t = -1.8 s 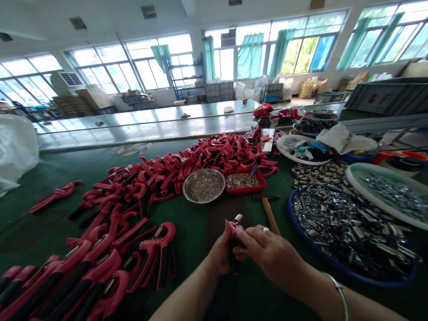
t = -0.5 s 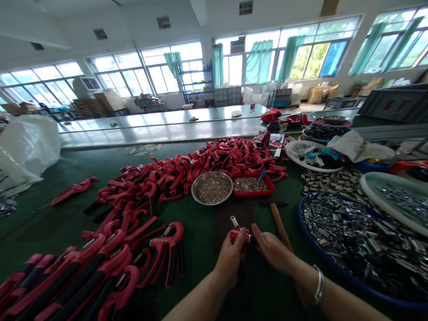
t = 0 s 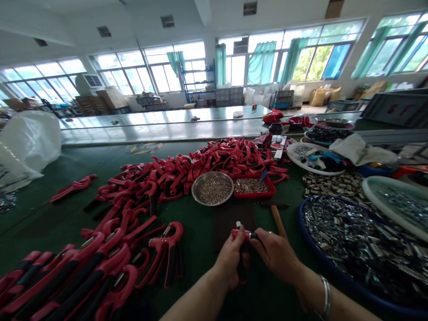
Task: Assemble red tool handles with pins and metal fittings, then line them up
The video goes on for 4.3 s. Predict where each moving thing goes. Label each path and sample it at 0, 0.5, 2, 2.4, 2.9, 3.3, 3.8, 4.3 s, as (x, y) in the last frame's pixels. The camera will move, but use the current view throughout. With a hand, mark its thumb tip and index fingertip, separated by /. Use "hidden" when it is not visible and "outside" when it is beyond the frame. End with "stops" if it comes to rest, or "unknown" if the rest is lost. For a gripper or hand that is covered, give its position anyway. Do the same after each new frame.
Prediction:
red handle with metal spring: (239, 236) (240, 236) (237, 218) (237, 218) (237, 218) (239, 218) stops
wooden-handled hammer: (280, 227) (280, 227) (280, 227) (280, 227) (280, 227) (280, 227) (280, 227) (287, 234)
left hand: (243, 226)/(246, 235) (242, 224)/(246, 236) (246, 188)/(246, 188) (239, 185)/(239, 185) (237, 202)/(239, 202) (240, 206)/(243, 208) (243, 210)/(241, 211) (244, 215)/(242, 215)
right hand: (254, 235)/(254, 243) (253, 237)/(253, 242) (282, 242)/(281, 225) (282, 241)/(279, 223) (281, 241)/(278, 223) (281, 241)/(279, 222) (281, 240)/(278, 222) (289, 246)/(289, 230)

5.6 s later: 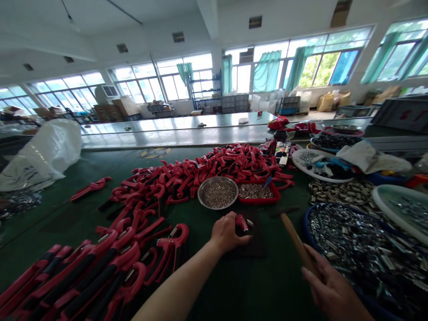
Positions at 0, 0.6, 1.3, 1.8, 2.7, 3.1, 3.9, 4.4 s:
red handle with metal spring: (240, 222) (251, 225) (244, 231) (238, 230) (244, 240) (243, 250) (246, 278) (242, 261)
red hooked handle: hidden hidden (158, 188) (228, 233) (239, 239) (238, 250) (239, 278) (220, 270)
wooden-handled hammer: (298, 245) (291, 239) stops
left hand: (250, 237)/(237, 220) (218, 205)/(213, 201) (167, 192)/(167, 189) (229, 204)/(238, 212) (239, 217)/(244, 227) (238, 227)/(242, 238) (244, 249)/(245, 263) (245, 230)/(241, 230)
right hand: (303, 262)/(303, 244) (250, 212)/(252, 217) (241, 218)/(245, 225) (238, 215)/(241, 223) (243, 231)/(242, 233) (240, 239)/(239, 240) (244, 269)/(239, 271) (237, 239)/(233, 244)

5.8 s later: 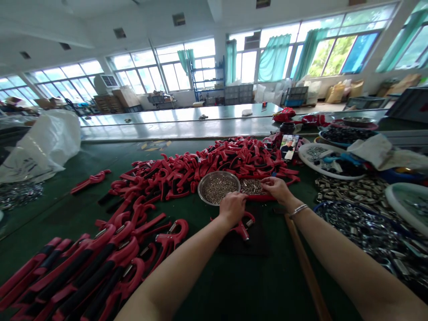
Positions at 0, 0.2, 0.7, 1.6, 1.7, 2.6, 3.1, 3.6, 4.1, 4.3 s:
red hooked handle: (248, 218) (248, 218) (248, 218) (242, 216) (242, 216) (243, 219) (242, 218) (239, 219) (234, 221) (236, 219)
wooden-handled hammer: (298, 244) (298, 244) (298, 244) (298, 244) (298, 244) (298, 244) (292, 244) (273, 249) (269, 256) (272, 251)
left hand: (247, 199)/(249, 197) (254, 190)/(254, 190) (252, 187)/(251, 187) (241, 218)/(238, 217) (241, 217)/(237, 217) (253, 255)/(242, 223) (251, 253)/(239, 213) (251, 254)/(238, 210) stops
right hand: (259, 183)/(261, 184) (263, 188)/(267, 188) (257, 212)/(255, 209) (253, 217)/(247, 215) (253, 217)/(248, 215) (289, 249)/(288, 227) (305, 272)/(295, 242) (299, 274)/(281, 247) (295, 276)/(274, 247) (295, 275)/(278, 245)

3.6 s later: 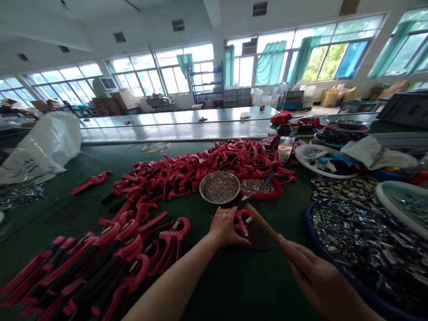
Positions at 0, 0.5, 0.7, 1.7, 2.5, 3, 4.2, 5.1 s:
red handle with metal spring: (241, 227) (240, 229) (241, 228) (237, 218) (236, 216) (237, 215) (237, 219) (237, 219)
red hooked handle: (240, 214) (235, 216) (237, 214) (246, 229) stops
wooden-handled hammer: (272, 234) (268, 240) (271, 237) (285, 232) stops
left hand: (252, 248)/(238, 207) (251, 247)/(236, 204) (251, 247)/(237, 204) (242, 212)/(234, 222) (244, 220)/(233, 204) (243, 219)/(232, 204) (222, 198)/(221, 195) (225, 197)/(224, 196)
right hand: (296, 262)/(279, 237) (292, 265)/(273, 239) (292, 264)/(276, 237) (248, 216)/(248, 214) (251, 186)/(249, 186) (258, 179)/(257, 180) (256, 185)/(255, 183) (259, 174)/(268, 176)

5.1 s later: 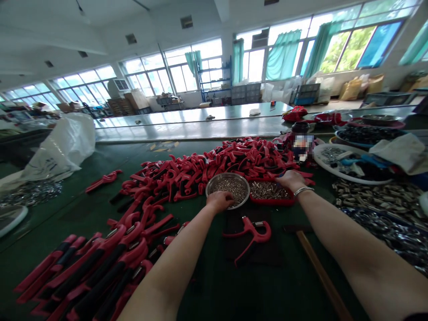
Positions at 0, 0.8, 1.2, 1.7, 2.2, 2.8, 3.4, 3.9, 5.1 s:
small blue-handled screwdriver: hidden (277, 215) (278, 217) (282, 219) (291, 180) (273, 216) (278, 215) (272, 210) (272, 213)
left hand: (233, 202)/(232, 200) (244, 207)/(243, 207) (250, 217)/(249, 216) stops
right hand: (271, 177)/(281, 179) (269, 215)/(272, 212) (270, 215)/(276, 213) (274, 216)/(278, 216) (285, 175)/(293, 179) (266, 217)/(269, 213) (274, 208)/(277, 209) (265, 212)/(269, 211) (264, 213)/(269, 212)

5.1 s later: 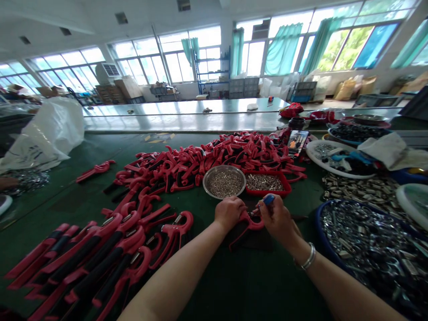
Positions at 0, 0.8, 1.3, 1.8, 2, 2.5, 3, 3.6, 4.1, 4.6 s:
small blue-handled screwdriver: (267, 201) (267, 201) (273, 201) (267, 209) (269, 206) (268, 209) (274, 205) (275, 204) (273, 203) (280, 179)
right hand: (259, 201)/(264, 201) (261, 198)/(264, 200) (268, 198)/(273, 200) (259, 213)/(264, 208) (261, 208)/(265, 206) (261, 206)/(265, 208) (267, 206)/(272, 205) (268, 200)/(274, 204) (268, 197)/(273, 200) (268, 181)/(273, 178)

